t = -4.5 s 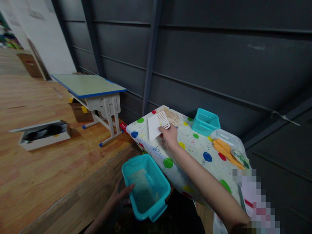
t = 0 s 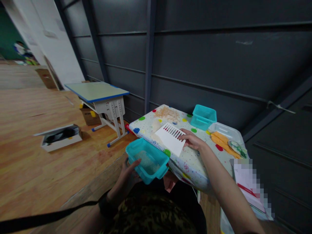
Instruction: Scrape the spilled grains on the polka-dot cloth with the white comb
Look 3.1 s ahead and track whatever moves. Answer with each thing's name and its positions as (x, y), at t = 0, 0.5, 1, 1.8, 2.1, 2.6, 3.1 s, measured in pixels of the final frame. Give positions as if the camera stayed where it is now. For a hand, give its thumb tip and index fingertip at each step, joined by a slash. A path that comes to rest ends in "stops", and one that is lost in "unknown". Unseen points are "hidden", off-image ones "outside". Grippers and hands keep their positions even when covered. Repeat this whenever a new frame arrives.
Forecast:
white comb: (171, 138) (166, 143) (178, 132) (170, 134) (164, 137) (167, 132) (165, 130)
teal plastic container with grains: (147, 160) hidden hidden (144, 157) (144, 157) (142, 156) (140, 155)
right hand: (178, 139)/(176, 133) (175, 144)/(169, 136) (183, 135)/(181, 128) (177, 136)/(173, 130) (172, 138)/(168, 131) (175, 134)/(171, 128) (173, 130)/(170, 126)

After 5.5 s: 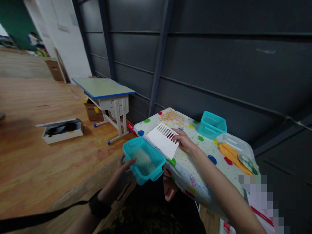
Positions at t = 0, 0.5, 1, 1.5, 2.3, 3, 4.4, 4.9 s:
white comb: (164, 139) (164, 141) (164, 138) (169, 133) (170, 131) (166, 128) (170, 144) (173, 141)
right hand: (174, 141)/(167, 132) (174, 141)/(166, 133) (174, 138)/(167, 130) (177, 133)/(171, 125) (179, 131)/(173, 123) (174, 129)/(169, 121) (181, 144)/(173, 136) (182, 143)/(175, 134)

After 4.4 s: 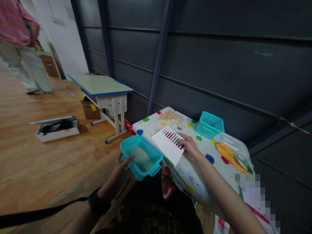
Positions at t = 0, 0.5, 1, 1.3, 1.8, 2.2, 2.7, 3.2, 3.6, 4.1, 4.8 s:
white comb: (169, 144) (172, 141) (167, 137) (166, 136) (163, 141) (161, 137) (160, 133) (158, 129) (156, 131) (185, 134) (180, 134)
teal plastic container with grains: (141, 157) (141, 156) (140, 156) (140, 155) (140, 156) (139, 155) (139, 154) (137, 153) (136, 152) (137, 154) (139, 158)
right hand: (179, 144)/(172, 135) (180, 142)/(174, 134) (177, 138)/(171, 130) (176, 138)/(169, 130) (174, 140)/(167, 132) (171, 136)/(165, 130) (169, 134)/(163, 127) (167, 130)/(162, 122) (165, 131)/(159, 125) (195, 134)/(191, 127) (188, 136)/(184, 129)

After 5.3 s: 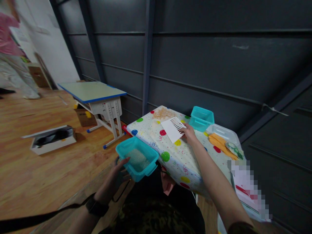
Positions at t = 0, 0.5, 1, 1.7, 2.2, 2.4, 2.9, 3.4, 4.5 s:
white comb: (174, 129) (168, 131) (164, 135) (159, 138) (158, 139) (161, 134) (159, 135) (173, 124) (164, 130)
right hand: (180, 130)/(179, 125) (177, 132)/(173, 127) (172, 134)/(168, 129) (169, 137)/(163, 131) (167, 137)/(162, 130) (168, 134)/(165, 127) (166, 135)/(161, 127) (178, 126)/(177, 120) (170, 130)/(170, 124)

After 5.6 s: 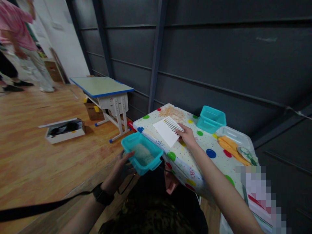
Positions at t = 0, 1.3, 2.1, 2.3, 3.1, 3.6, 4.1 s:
white comb: (168, 130) (164, 135) (164, 134) (164, 133) (171, 126) (166, 125) (161, 124)
right hand: (174, 129)/(174, 124) (171, 135)/(169, 127) (170, 134)/(169, 126) (171, 133)/(170, 125) (177, 126)/(176, 119) (171, 124)/(170, 118) (167, 124)/(166, 118)

